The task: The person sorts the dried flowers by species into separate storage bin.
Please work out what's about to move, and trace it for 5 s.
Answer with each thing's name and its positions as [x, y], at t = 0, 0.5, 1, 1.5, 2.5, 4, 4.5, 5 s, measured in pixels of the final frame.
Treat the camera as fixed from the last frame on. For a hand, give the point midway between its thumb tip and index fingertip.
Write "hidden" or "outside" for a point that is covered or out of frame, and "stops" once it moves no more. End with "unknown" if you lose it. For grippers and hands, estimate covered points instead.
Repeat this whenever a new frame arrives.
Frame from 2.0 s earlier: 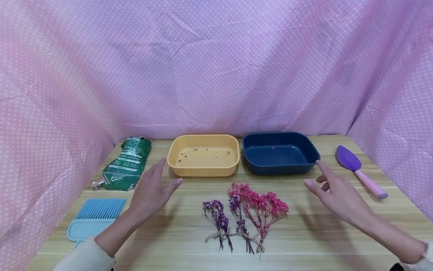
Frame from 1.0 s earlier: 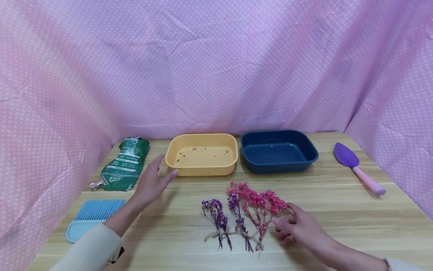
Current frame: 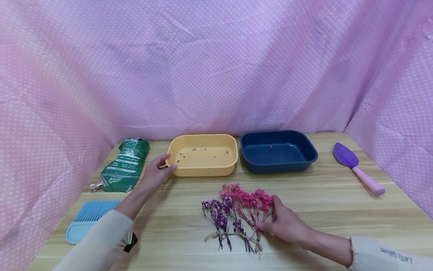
bright pink dried flower bunch: [263, 206] [261, 206] [264, 206] [263, 209] [264, 203] [250, 168] [230, 138] [214, 127]
right hand: [261, 215] [264, 209] [269, 217] [267, 221] [271, 223] [252, 183] [229, 151] [213, 138]

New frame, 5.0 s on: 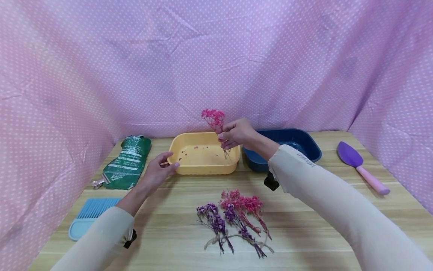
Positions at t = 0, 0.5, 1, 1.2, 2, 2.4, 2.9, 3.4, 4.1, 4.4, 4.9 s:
bright pink dried flower bunch: [216, 125] [211, 131] [197, 158] stops
bright pink dried flower bunch: [253, 208] [253, 208] [253, 208] [253, 208] [253, 208] [253, 208] [253, 208] [254, 208] [258, 203] [256, 199] [254, 195]
right hand: [215, 136] [213, 141] [215, 137] [220, 141] [258, 177] [264, 203] [255, 220] [260, 220] [269, 217] [265, 209] [263, 203]

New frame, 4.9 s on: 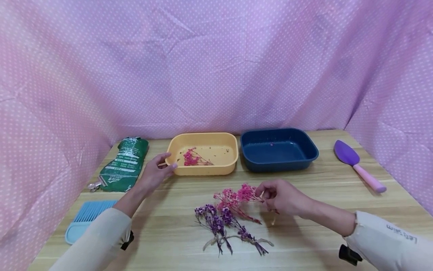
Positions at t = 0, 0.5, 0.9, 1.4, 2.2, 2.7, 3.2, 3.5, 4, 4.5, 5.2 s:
bright pink dried flower bunch: [252, 195] [257, 197] [254, 180] [237, 169] [213, 136] [206, 154] stops
right hand: [261, 203] [266, 202] [262, 188] [245, 177] [217, 144] [212, 143] [224, 163] [240, 173] [249, 184] [245, 200] [245, 211]

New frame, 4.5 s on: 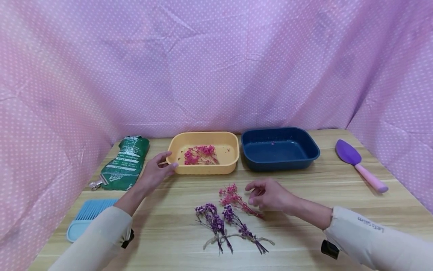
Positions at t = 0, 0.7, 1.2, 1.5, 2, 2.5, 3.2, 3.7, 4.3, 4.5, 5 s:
pale pink dried flower bunch: [236, 200] [238, 201] [244, 196] [246, 185] [241, 171] [228, 148] [213, 141] [202, 156] stops
left hand: [171, 159] [171, 159] [170, 159] [171, 159] [170, 159] [170, 159] [171, 159] [171, 158] [170, 158] [167, 154] [157, 166]
right hand: [246, 199] [246, 210] [247, 206] [249, 194] [243, 180] [230, 157] [215, 145] [219, 141] [235, 151] [244, 153] [271, 154]

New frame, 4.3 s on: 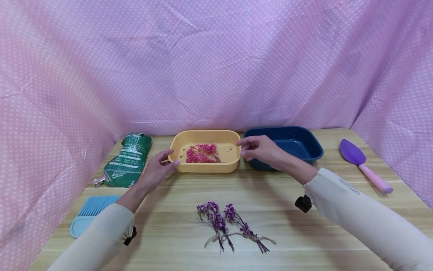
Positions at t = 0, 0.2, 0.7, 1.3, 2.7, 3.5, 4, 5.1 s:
purple dried flower bunch: [210, 216] [210, 216] [210, 216] [210, 216] [210, 216] [216, 213] [211, 209] [227, 193]
left hand: [172, 156] [169, 152] [159, 164] [170, 184] [201, 225] [209, 224] [201, 226] [228, 202]
right hand: [237, 150] [246, 152] [274, 154] [306, 145] [317, 149] stops

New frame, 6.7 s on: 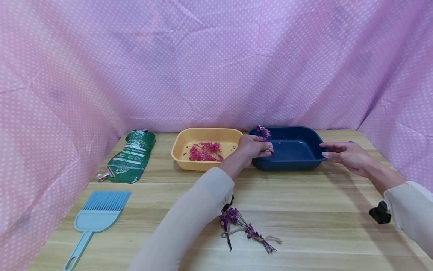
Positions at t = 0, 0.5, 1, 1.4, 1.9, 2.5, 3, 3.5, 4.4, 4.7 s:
purple dried flower bunch: [265, 141] [275, 147] stops
purple dried flower bunch: [226, 227] [226, 227] [226, 227] [226, 227] [226, 227] [226, 227] [224, 226] [211, 224] [231, 189] [233, 176]
left hand: [270, 143] [271, 141] [267, 150] [237, 168] [214, 186] [217, 215] [223, 230] [217, 228] [234, 188] [237, 175]

